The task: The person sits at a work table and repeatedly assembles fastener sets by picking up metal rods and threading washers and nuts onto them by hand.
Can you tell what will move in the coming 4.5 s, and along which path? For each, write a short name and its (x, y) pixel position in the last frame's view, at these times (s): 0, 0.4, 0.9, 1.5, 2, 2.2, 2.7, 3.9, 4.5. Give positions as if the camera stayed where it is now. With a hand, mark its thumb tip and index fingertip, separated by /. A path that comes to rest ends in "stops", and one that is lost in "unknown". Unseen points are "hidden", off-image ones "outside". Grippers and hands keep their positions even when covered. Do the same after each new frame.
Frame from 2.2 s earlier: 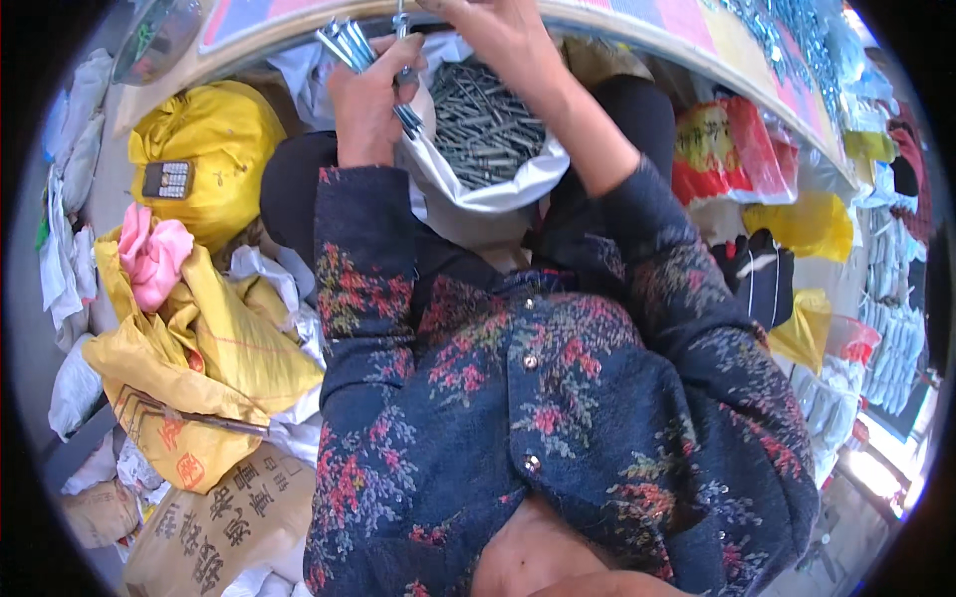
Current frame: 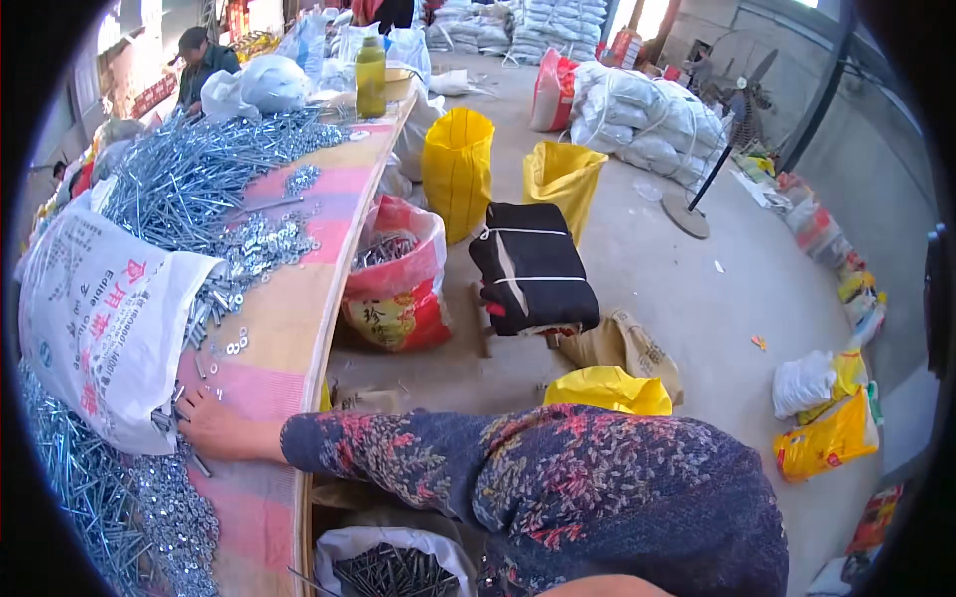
long metal bolt: (315, 584) (318, 594) outside outside outside outside outside outside outside
short metal sleeve: hidden hidden hidden (256, 570) (290, 582) (269, 578) outside outside outside
left hand: (342, 564)/(363, 567) (338, 556)/(354, 556) outside outside outside outside outside outside outside
right hand: (195, 443)/(191, 431) (185, 449)/(183, 437) (180, 434)/(176, 429) (254, 563)/(246, 568) (272, 585)/(275, 568) (250, 578)/(260, 558) outside outside outside

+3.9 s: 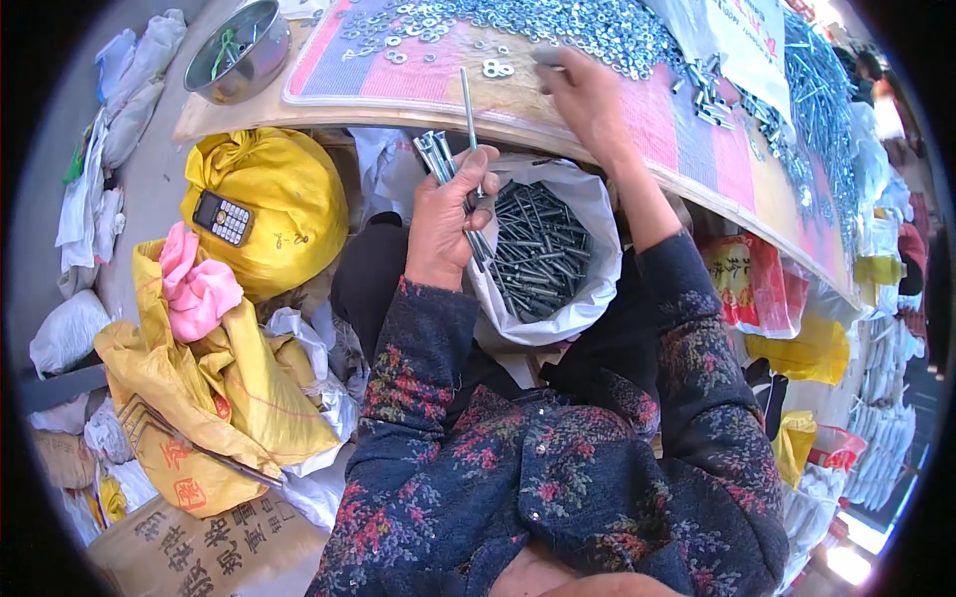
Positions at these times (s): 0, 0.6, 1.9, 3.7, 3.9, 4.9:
bundle of long metal bolts: (454, 194) (482, 184) (507, 206) (481, 192) (468, 162) (480, 198)
long metal bolt: (472, 134) (518, 138) (550, 143) (506, 122) (506, 124) (511, 138)
short metal sleeve: (476, 184) (507, 191) (531, 198) hidden hidden (511, 178)
flat metal washer: hidden (527, 77) (540, 172) hidden hidden (512, 159)
small hex nut: hidden hidden (568, 83) hidden hidden (513, 146)
left hand: (479, 155)/(489, 157) (522, 163)/(525, 164) (546, 183)/(545, 186) (510, 165)/(509, 161) (518, 161)/(515, 155) (512, 175)/(511, 172)
right hand: (535, 69)/(535, 60) (529, 71)/(525, 84) (574, 84)/(566, 85) (506, 177)/(511, 152) (492, 207)/(494, 175) (522, 173)/(527, 153)

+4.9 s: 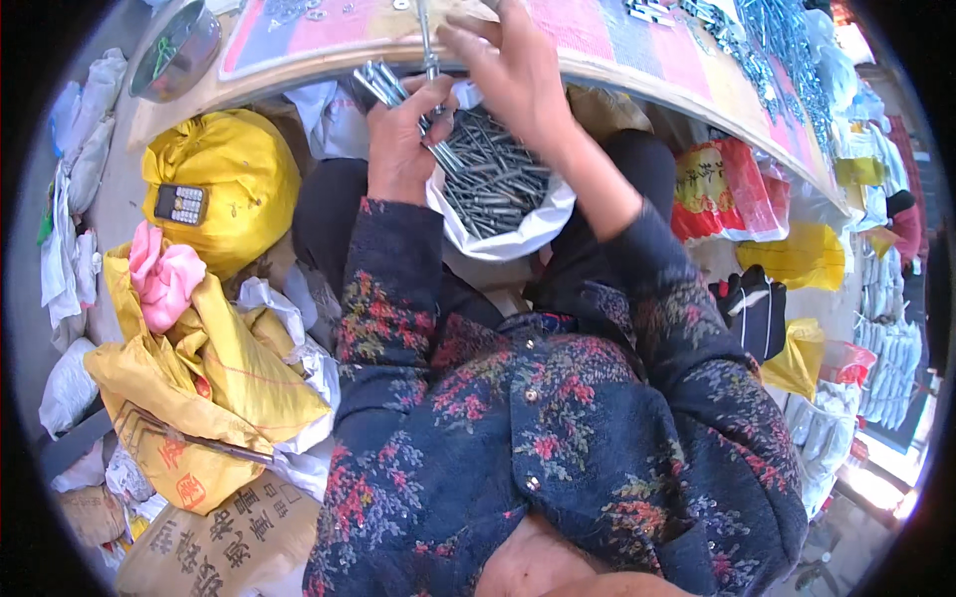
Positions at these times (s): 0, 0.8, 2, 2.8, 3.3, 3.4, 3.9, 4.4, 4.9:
bundle of long metal bolts: (408, 115) (429, 124) (478, 116) (479, 109) (475, 116) (453, 95) (418, 124) (405, 122) (374, 125)
long metal bolt: hidden hidden (503, 79) (523, 74) (518, 80) (497, 56) (438, 74) (431, 61) (377, 63)
short metal sleeve: hidden hidden hidden (556, 12) (532, 39) (490, 72) (462, 90) (434, 110) (388, 105)
left hand: (435, 86)/(434, 84) (469, 114)/(472, 114) (507, 90)/(526, 101) (515, 99)/(520, 114) (509, 101)/(514, 117) (493, 90)/(499, 105) (421, 74)/(451, 74) (438, 79)/(448, 84) (388, 72)/(401, 72)
right hand: (432, 69)/(437, 54) (444, 87)/(444, 99) outside (561, 13)/(567, 15) (546, 29)/(531, 25) (505, 51)/(488, 47) (463, 25)/(460, 28) outside (414, 60)/(419, 50)

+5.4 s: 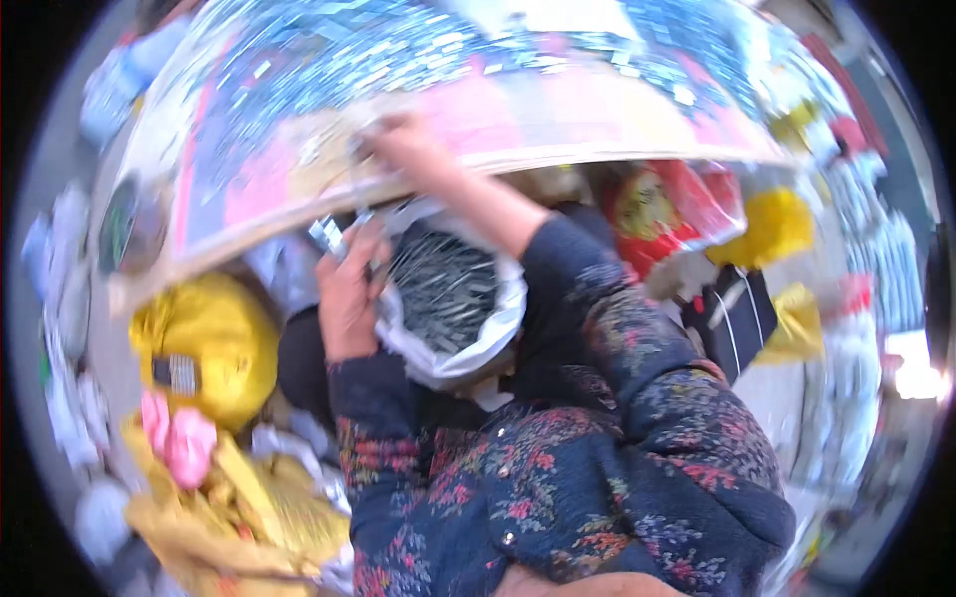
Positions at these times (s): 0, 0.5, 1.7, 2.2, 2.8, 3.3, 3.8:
bundle of long metal bolts: (338, 251) (379, 270) (384, 257) (366, 260) (347, 265) (335, 269) (310, 258)
long metal bolt: (363, 209) (382, 202) (410, 189) (371, 188) (338, 198) (328, 207) (313, 192)
short metal sleeve: (355, 259) (386, 247) (409, 228) (382, 229) (358, 235) (350, 239) hidden
flat metal washer: (346, 231) (383, 222) (409, 207) (376, 210) (351, 219) (340, 222) hidden
small hex nut: hidden hidden (411, 125) (371, 193) (340, 201) (331, 209) (300, 173)
left hand: (368, 233)/(373, 224) (391, 226)/(399, 222) (413, 225)/(412, 225) (388, 223)/(388, 223) (362, 228)/(362, 226) (352, 231)/(352, 227) (350, 241)/(346, 238)
right hand: (353, 139)/(360, 150) (378, 130)/(373, 148) (415, 118)/(421, 127) (380, 181)/(399, 177) (358, 246)/(353, 215) (344, 319)/(331, 303) (344, 293)/(331, 272)

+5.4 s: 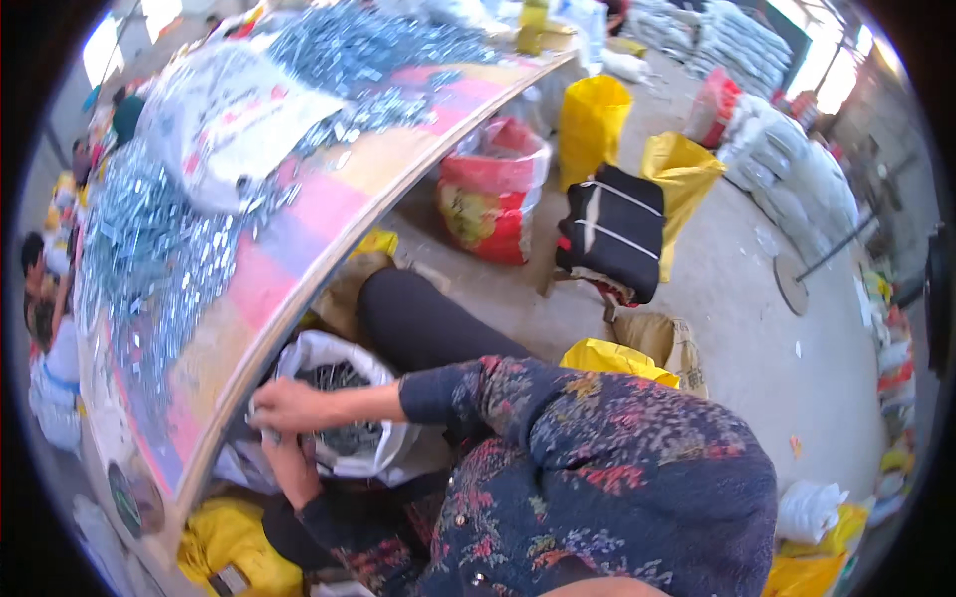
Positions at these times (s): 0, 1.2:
bundle of long metal bolts: (269, 428) (281, 396)
left hand: (301, 428)/(293, 410) (270, 369)/(287, 360)
right hand: (259, 418)/(270, 411) (297, 194)/(312, 182)

